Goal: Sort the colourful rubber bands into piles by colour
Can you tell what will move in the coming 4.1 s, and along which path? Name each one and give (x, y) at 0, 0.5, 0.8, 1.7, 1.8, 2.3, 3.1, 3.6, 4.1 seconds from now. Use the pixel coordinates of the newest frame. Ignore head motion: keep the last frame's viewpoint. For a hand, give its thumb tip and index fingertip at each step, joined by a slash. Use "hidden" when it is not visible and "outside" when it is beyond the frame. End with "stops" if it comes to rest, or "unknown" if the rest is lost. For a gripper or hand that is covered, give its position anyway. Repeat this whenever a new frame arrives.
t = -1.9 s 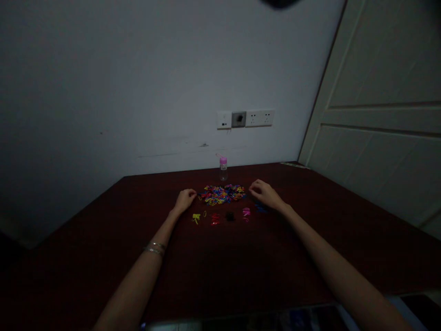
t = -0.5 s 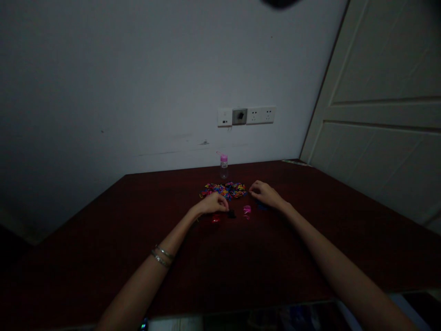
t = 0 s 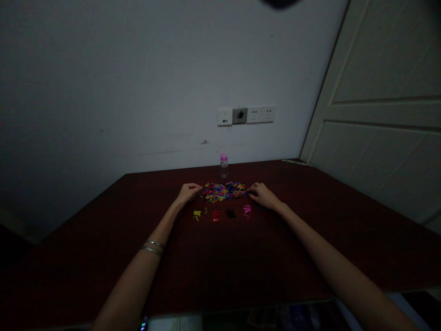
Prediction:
blue rubber band: (246, 192) (246, 192) (250, 191) (259, 203) (260, 203) (259, 202) hidden hidden hidden
yellow rubber band: hidden hidden hidden hidden hidden hidden (203, 196) (199, 193) (198, 208)
left hand: (203, 188)/(202, 190) (200, 188)/(198, 191) (201, 188)/(199, 191) (201, 189)/(200, 192) (201, 189)/(200, 192) (200, 189)/(199, 191) (198, 195)/(200, 194) (196, 194)/(197, 195) (194, 206)/(196, 207)
right hand: (250, 195)/(247, 193) (249, 193)/(247, 193) (253, 190)/(252, 191) (261, 200)/(262, 203) (262, 201)/(262, 204) (262, 197)/(261, 198) stops

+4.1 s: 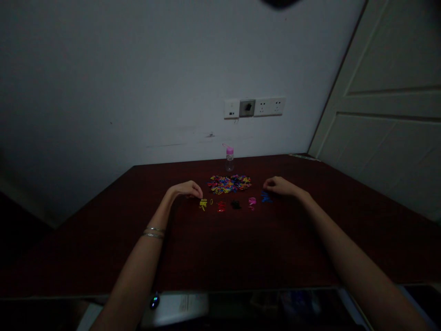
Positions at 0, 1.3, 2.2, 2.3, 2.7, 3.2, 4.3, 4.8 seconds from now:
black rubber band: hidden hidden hidden (247, 184) (248, 183) (239, 197) hidden hidden
left hand: (200, 197)/(202, 198) (195, 180)/(195, 182) (195, 180)/(195, 183) (195, 180)/(195, 183) (196, 180)/(195, 183) (195, 181)/(195, 183) (209, 186)/(209, 185) (208, 185)/(207, 186)
right hand: (265, 189)/(265, 190) (250, 190)/(246, 188) (247, 187)/(249, 189) (247, 186)/(249, 188) (250, 184)/(250, 185) (240, 194)/(242, 196) (267, 183)/(266, 184) (269, 183)/(267, 184)

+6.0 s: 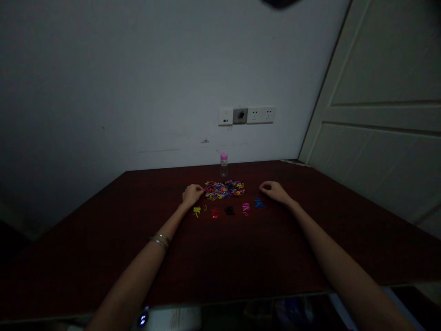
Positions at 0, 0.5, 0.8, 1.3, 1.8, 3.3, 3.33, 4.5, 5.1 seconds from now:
red rubber band: (205, 191) (205, 190) (205, 189) (209, 182) (216, 201) hidden hidden hidden hidden
left hand: (204, 190)/(203, 191) (204, 190)/(203, 190) (203, 189)/(203, 189) (209, 180)/(208, 181) (213, 201)/(215, 202) (196, 190)/(196, 192) stops
right hand: (262, 189)/(260, 190) (262, 189)/(260, 190) (262, 189)/(260, 190) (262, 189)/(259, 190) (261, 190)/(259, 191) (246, 195)/(242, 193) (246, 195)/(242, 193) (246, 190)/(246, 191) (248, 182)/(247, 183)

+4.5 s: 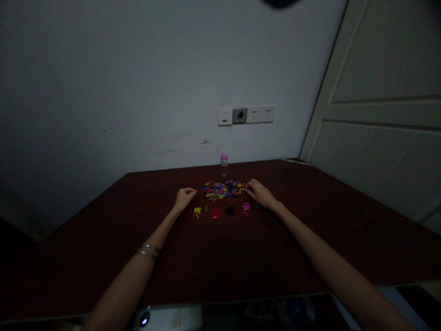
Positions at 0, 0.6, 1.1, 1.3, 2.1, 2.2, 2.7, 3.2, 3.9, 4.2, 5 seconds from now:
yellow rubber band: (243, 189) (244, 183) (242, 192) (242, 193) (242, 181) (241, 180) (229, 189) (226, 195) (202, 204) (201, 208) hidden
left hand: (197, 191)/(197, 193) (197, 191)/(197, 193) (197, 191)/(197, 194) (197, 191)/(197, 194) (197, 191)/(197, 194) (197, 191)/(197, 194) (219, 192)/(219, 193) (225, 198)/(224, 198) (199, 202)/(199, 203) (199, 203)/(201, 204) (193, 189)/(194, 191)
right hand: (246, 190)/(246, 190) (248, 182)/(247, 183) (244, 193)/(244, 193) (243, 195)/(244, 195) (245, 183)/(244, 183) (245, 182)/(244, 181) (234, 192)/(231, 190) (229, 197)/(227, 196) (241, 191)/(239, 191) (244, 192)/(243, 193) (246, 194)/(246, 194)

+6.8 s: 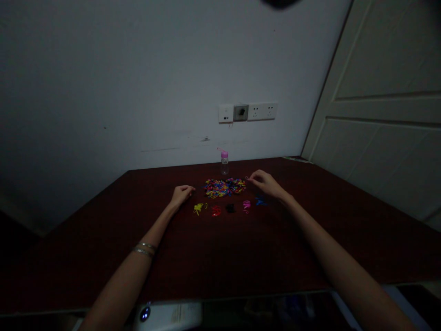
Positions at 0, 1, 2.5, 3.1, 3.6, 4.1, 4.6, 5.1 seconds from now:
pink rubber band: (247, 178) (247, 202) hidden hidden hidden hidden hidden hidden
black rubber band: hidden hidden (204, 191) (225, 195) (231, 207) hidden hidden hidden
left hand: (193, 189)/(195, 191) (193, 189)/(195, 190) (202, 191)/(203, 191) (220, 198)/(222, 200) (228, 208)/(231, 209) (213, 191)/(214, 192) (198, 188)/(199, 189) (198, 189)/(199, 190)
right hand: (251, 180)/(251, 182) (252, 192)/(250, 194) (254, 191)/(252, 192) (254, 192)/(251, 193) (252, 191)/(249, 191) (248, 189)/(247, 188) (245, 189)/(246, 188) (247, 186)/(248, 187)

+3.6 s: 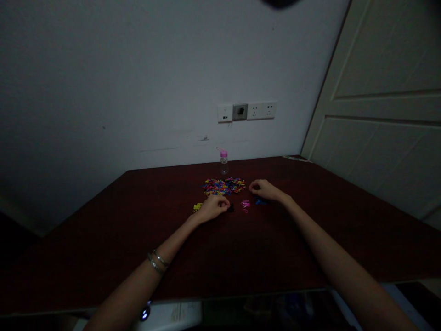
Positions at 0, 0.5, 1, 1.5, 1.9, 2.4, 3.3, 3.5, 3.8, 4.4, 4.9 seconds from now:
pink rubber band: hidden hidden hidden (245, 185) (245, 175) (242, 172) (247, 201) hidden hidden hidden hidden
left hand: (228, 207)/(230, 208) (212, 191)/(213, 192) (197, 188)/(198, 189) (197, 189)/(199, 189) (198, 189)/(199, 190) (198, 189)/(200, 190) (198, 190)/(200, 191) (201, 191)/(201, 191) (202, 195)/(204, 191) (203, 194)/(205, 193) (200, 185)/(201, 184)
right hand: (252, 191)/(249, 191) (248, 189)/(247, 188) (245, 188)/(246, 188) (247, 185)/(248, 186) (248, 177)/(247, 178) (247, 175)/(246, 176) (250, 199)/(249, 200) (251, 192)/(250, 194) stops

